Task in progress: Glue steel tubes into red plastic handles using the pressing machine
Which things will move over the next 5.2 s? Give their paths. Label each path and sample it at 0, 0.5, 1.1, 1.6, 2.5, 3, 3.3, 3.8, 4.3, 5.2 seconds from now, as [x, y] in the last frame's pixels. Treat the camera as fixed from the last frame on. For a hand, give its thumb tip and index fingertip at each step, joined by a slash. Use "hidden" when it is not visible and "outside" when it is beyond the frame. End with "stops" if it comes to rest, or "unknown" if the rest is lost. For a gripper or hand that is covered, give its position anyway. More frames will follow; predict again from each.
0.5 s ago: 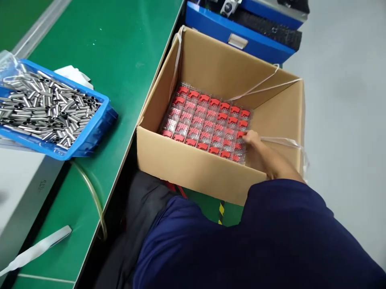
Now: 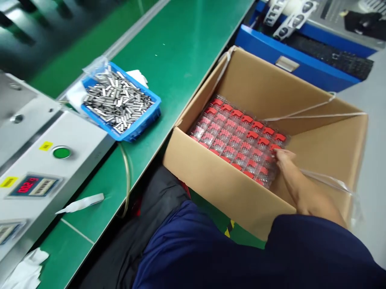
small white glue bottle: [38, 213] [38, 213] [63, 203] [28, 235] [32, 223] [75, 202] [65, 202] stops
red plastic handle: [275, 149] [134, 173] outside outside [11, 277] [33, 260] [34, 258] [36, 256] [15, 260] [15, 261]
short steel tube: hidden hidden hidden hidden hidden hidden hidden [41, 105] outside outside
right hand: [266, 127]/[265, 137] [128, 165]/[139, 167] [70, 203]/[72, 197] [24, 239]/[54, 223] [28, 229]/[51, 216] [80, 209]/[69, 202] [107, 119]/[108, 121] [33, 116]/[61, 107] outside outside

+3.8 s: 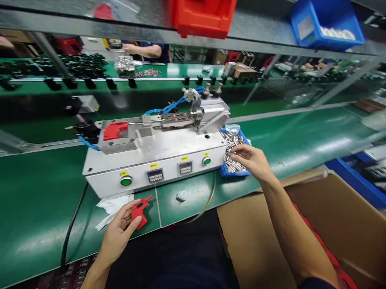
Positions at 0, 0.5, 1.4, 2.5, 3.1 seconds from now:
red plastic handle: [139, 212] [137, 205] [135, 206] [119, 120] [112, 127]
red plastic handle with steel tip: [115, 130] [115, 130] [115, 130] [135, 213] [128, 217]
short steel tube: [231, 151] [135, 116] [131, 115] hidden hidden
left hand: [141, 212]/[139, 199] [140, 207]/[142, 193] [137, 209]/[141, 193] [113, 122]/[116, 124] [121, 177]/[126, 174]
right hand: [229, 155]/[231, 154] [140, 117]/[143, 118] [133, 117]/[132, 120] [144, 206]/[141, 209] [205, 156]/[205, 153]

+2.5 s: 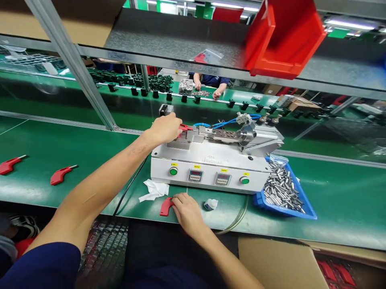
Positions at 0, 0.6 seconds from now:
left hand: [178, 129]/[177, 130] [174, 170]/[175, 169]
right hand: [174, 203]/[171, 204] [245, 178]/[244, 176]

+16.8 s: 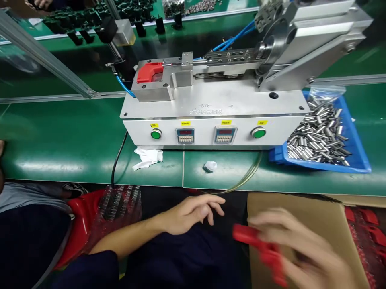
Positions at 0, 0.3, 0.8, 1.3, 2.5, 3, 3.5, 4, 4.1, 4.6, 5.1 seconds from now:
small white glue bottle: [210, 166] [210, 166] [212, 175] [211, 183] [210, 184] [214, 174] [213, 171] [213, 166] stops
red plastic handle: hidden [177, 201] [165, 180] [168, 181] [168, 183] [167, 182] [165, 174] [170, 176] [171, 173] [168, 173] [164, 162]
short steel tube: hidden hidden hidden hidden hidden hidden hidden hidden [305, 137] [333, 123] [183, 42]
left hand: [207, 207]/[223, 204] [174, 192]/[184, 191] [166, 182]/[167, 176] [168, 185]/[168, 179] [170, 188]/[168, 179] [168, 184]/[167, 178] [167, 172]/[166, 167] [172, 173]/[169, 168] [173, 170]/[171, 166] [166, 170]/[171, 168] [161, 165]/[169, 162]

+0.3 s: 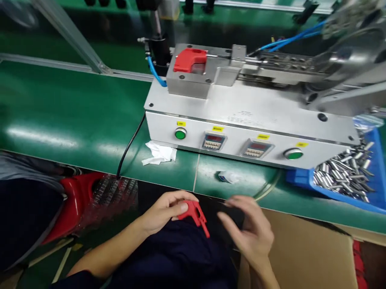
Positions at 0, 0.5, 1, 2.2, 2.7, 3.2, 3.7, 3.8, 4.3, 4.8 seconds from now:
small white glue bottle: [226, 177] [230, 190] [229, 199] [229, 200] [235, 191] [229, 184] [230, 178] stops
red plastic handle: [193, 214] [181, 188] [185, 190] [185, 192] [184, 191] [181, 180] [185, 182] [187, 180] [183, 179] [182, 168]
short steel tube: hidden hidden hidden hidden hidden hidden hidden [334, 167] outside [256, 33]
left hand: [193, 205]/[198, 201] [183, 191]/[182, 183] [185, 195]/[184, 187] [186, 197]/[185, 188] [185, 194]/[183, 185] [186, 181]/[180, 171] [191, 182]/[183, 172] [193, 180]/[185, 171] [184, 177]/[185, 173] [182, 173]/[186, 167]
right hand: [218, 206]/[225, 196] [218, 187]/[224, 184] [219, 192]/[222, 197] [219, 193]/[222, 198] [232, 190]/[227, 190] [229, 187]/[230, 179] [347, 175]/[336, 170] [337, 170]/[329, 168] outside/[372, 163] [264, 36]/[258, 45]

